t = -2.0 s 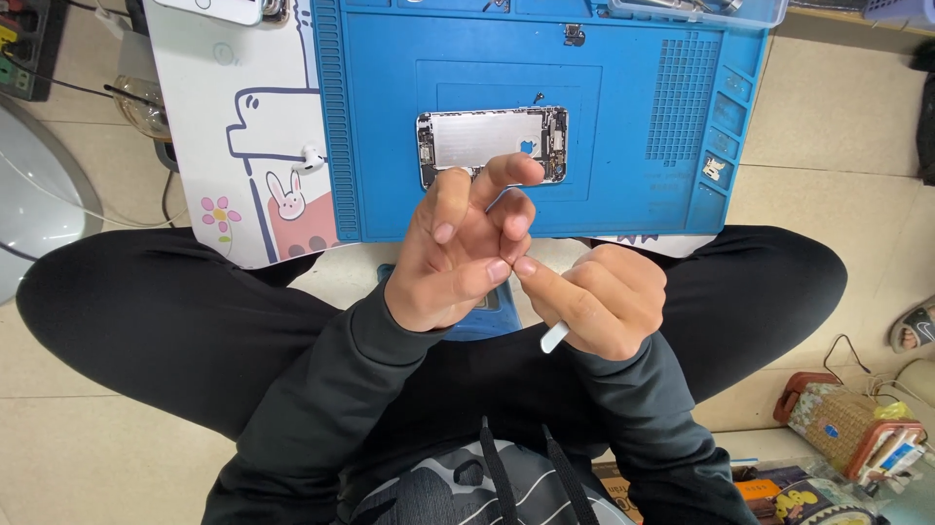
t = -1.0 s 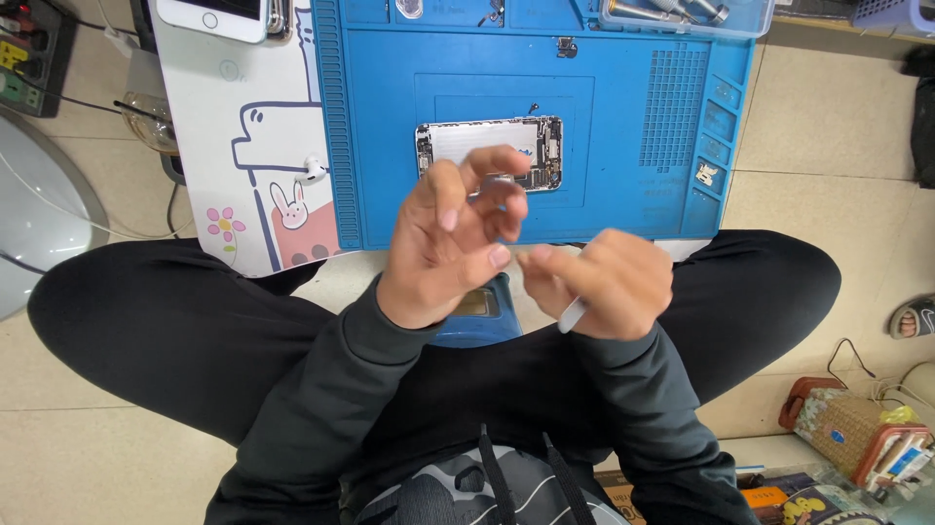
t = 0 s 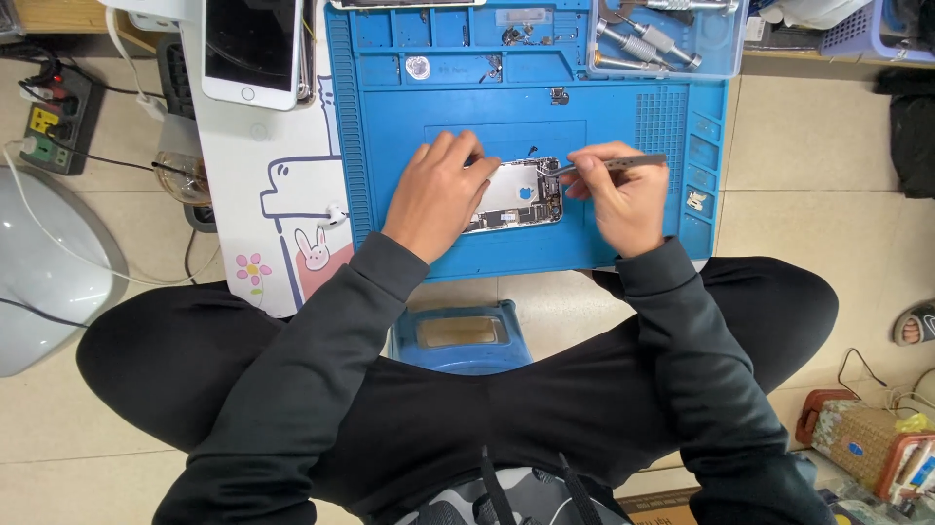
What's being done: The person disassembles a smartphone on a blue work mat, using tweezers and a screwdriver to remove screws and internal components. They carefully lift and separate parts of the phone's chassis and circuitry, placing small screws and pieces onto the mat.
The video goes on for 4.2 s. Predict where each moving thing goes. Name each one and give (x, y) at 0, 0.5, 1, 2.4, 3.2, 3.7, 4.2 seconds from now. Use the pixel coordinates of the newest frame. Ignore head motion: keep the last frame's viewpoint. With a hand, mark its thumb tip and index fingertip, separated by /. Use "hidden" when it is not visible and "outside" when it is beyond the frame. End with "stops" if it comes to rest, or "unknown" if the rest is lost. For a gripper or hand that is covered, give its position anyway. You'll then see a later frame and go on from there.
curved metal tweezers: (602, 166) (594, 147) (587, 151) (596, 119) (578, 101) (580, 101) (592, 151)
left hand: (482, 179)/(491, 170) (505, 192)/(509, 160) (504, 192)/(504, 162) stops
right hand: (578, 152)/(569, 159) (570, 134)/(572, 139) (557, 140)/(565, 143) (570, 104)/(570, 110) (551, 91)/(551, 93) (552, 91)/(551, 95) (571, 143)/(575, 149)

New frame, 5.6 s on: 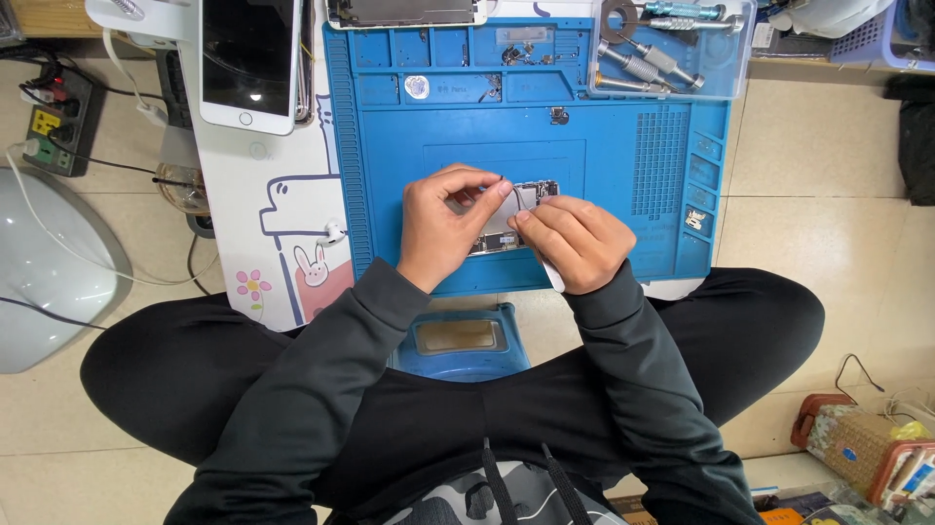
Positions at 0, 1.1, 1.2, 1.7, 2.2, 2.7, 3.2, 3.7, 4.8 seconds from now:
curved metal tweezers: (538, 245) (596, 204) (596, 203) (593, 184) (592, 137) stops
small black phone component: (504, 179) (522, 208) (523, 207) (522, 181) (538, 113) stops
left hand: (508, 186)/(503, 179) (519, 208)/(523, 203) (518, 209)/(524, 202) (510, 194)/(514, 185) (486, 211)/(493, 191) stops
right hand: (516, 216)/(519, 219) (567, 195)/(570, 202) (571, 191)/(572, 200) (571, 172)/(567, 184) (572, 115)/(568, 120) (568, 113)/(565, 118) (562, 117)/(560, 123) (561, 119)/(557, 126) (567, 115)/(563, 119)

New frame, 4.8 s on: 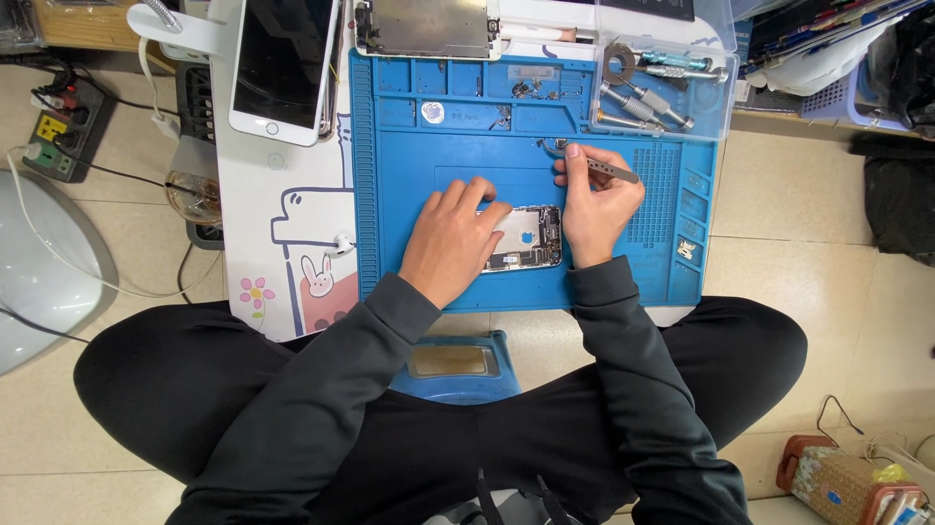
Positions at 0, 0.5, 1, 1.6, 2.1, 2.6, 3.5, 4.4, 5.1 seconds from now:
curved metal tweezers: (590, 163) (588, 166) (586, 166) (587, 170) (587, 175) (579, 175) (577, 174) (576, 171) (568, 175)
right hand: (574, 144)/(569, 149) (571, 146)/(567, 152) (568, 145)/(565, 151) (572, 149)/(569, 157) (571, 155)/(567, 163) (563, 160)/(564, 165) (562, 159)/(561, 164) (562, 155)/(560, 160) (554, 160)/(554, 163)

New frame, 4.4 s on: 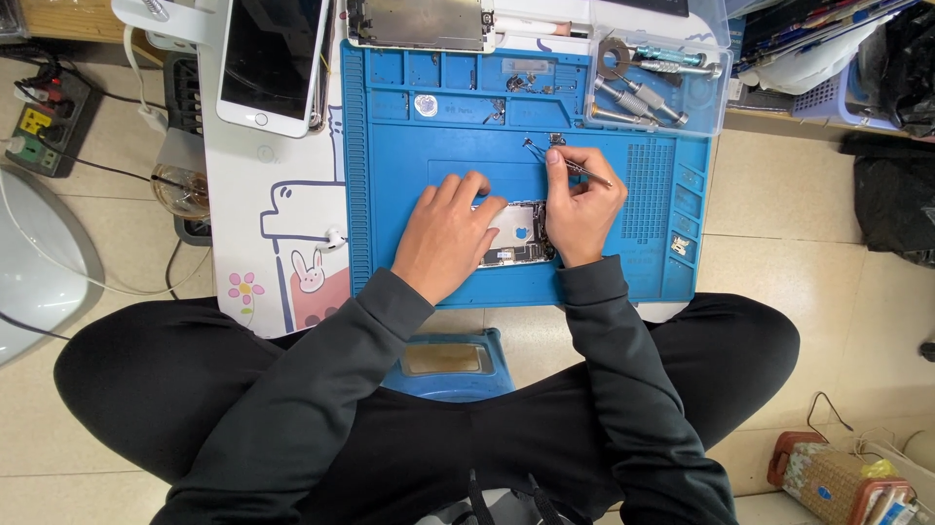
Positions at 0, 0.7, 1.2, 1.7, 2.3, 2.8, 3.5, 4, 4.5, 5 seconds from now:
curved metal tweezers: (570, 165) (562, 169) (570, 167) (563, 172) (559, 172) (551, 171) (550, 173) (560, 189) (574, 194) (581, 186)
small black phone component: (527, 141) (527, 141) (527, 141) (527, 141) (513, 149) (514, 149) (511, 154) (498, 182) (503, 191) (510, 178)
left hand: (489, 229)/(496, 207) (489, 229)/(496, 207) (489, 229)/(496, 207) (490, 229)/(496, 207) (491, 231)/(497, 207) (490, 229)/(496, 207) (491, 231)/(496, 207) (504, 186)/(515, 171) (513, 202)/(518, 188) (515, 203)/(516, 175)
right hand: (556, 149)/(553, 155) (548, 154)/(548, 157) (558, 150)/(553, 156) (545, 156)/(542, 159) (544, 158)/(539, 161) (537, 158)/(533, 159) (531, 158)/(529, 159) (539, 177)/(528, 180) (548, 183)/(540, 188) (562, 172)/(549, 175)

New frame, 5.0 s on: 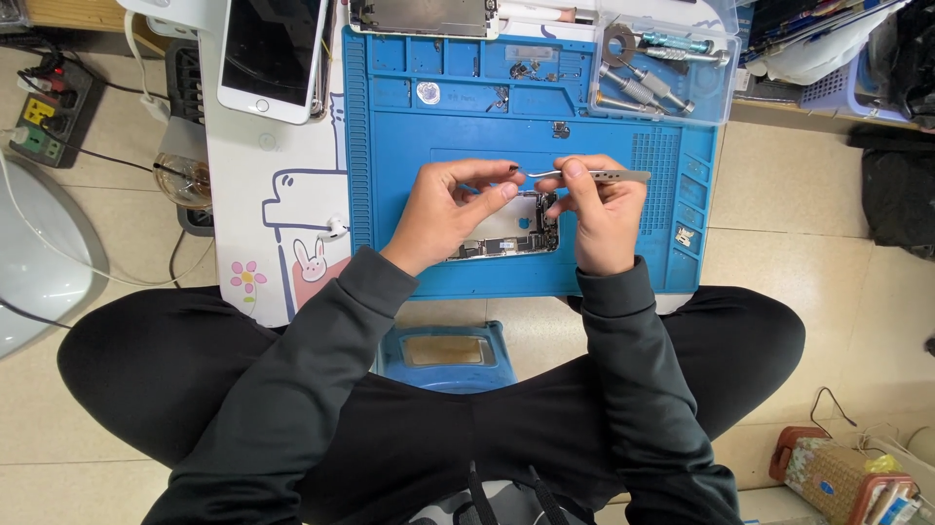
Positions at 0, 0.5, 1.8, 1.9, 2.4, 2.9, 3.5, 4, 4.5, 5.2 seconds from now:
opened smartphone chassis: (497, 226) (497, 226) (497, 226) (497, 226) (495, 218) (511, 228) (496, 222) (487, 213) (479, 200) (475, 199)
curved metal tweezers: (586, 175) (598, 137) (584, 140) (585, 140) (644, 206) (636, 242) (612, 215) (630, 199) (637, 204) (637, 204)
small black phone component: (514, 166) (538, 125) stops
left hand: (519, 192)/(520, 164) (497, 218)/(505, 195) (496, 218)/(502, 196) (496, 218)/(502, 196) (483, 188)/(489, 190) (508, 220)/(515, 207) (476, 240)/(482, 236) (520, 245)/(532, 219) (508, 236)/(525, 213) (507, 231)/(530, 210)
right hand: (566, 160)/(554, 165) (581, 122)/(572, 128) (571, 126)/(562, 128) (571, 126)/(563, 129) (617, 183)/(613, 177) (617, 236)/(609, 219) (610, 231)/(596, 223) (625, 199)/(617, 189) (703, 83)/(699, 79) (670, 80)/(670, 72)

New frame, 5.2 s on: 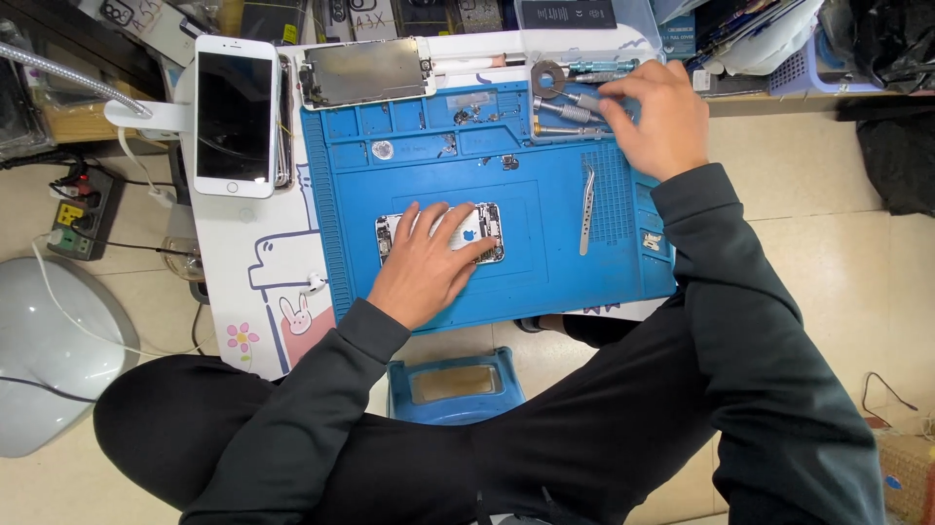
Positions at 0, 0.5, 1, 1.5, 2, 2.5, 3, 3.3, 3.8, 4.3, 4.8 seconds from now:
opened smartphone chassis: (440, 236) (446, 252) (451, 271) (481, 277) (472, 262) stops
silver precision screwdriver: (599, 76) (606, 86) (653, 112) (555, 188) (554, 192) (550, 190) (608, 126) (626, 89) (595, 89) stops
left hand: (473, 261)/(490, 238) (483, 266)/(478, 240) (460, 250)/(466, 233) (472, 259)/(468, 234) (463, 246)/(442, 203) (468, 245)/(443, 204) (516, 280)/(494, 214) (517, 288)/(490, 209) stops
right hand: (603, 100)/(603, 93) (617, 91)/(626, 84) (638, 105)/(650, 104) (546, 177)/(556, 184) (542, 192)/(544, 192) (537, 191)/(539, 191) (588, 126)/(591, 121) (614, 91)/(616, 81) (612, 91)/(603, 77) (583, 108)/(586, 104) (606, 102)/(618, 91)

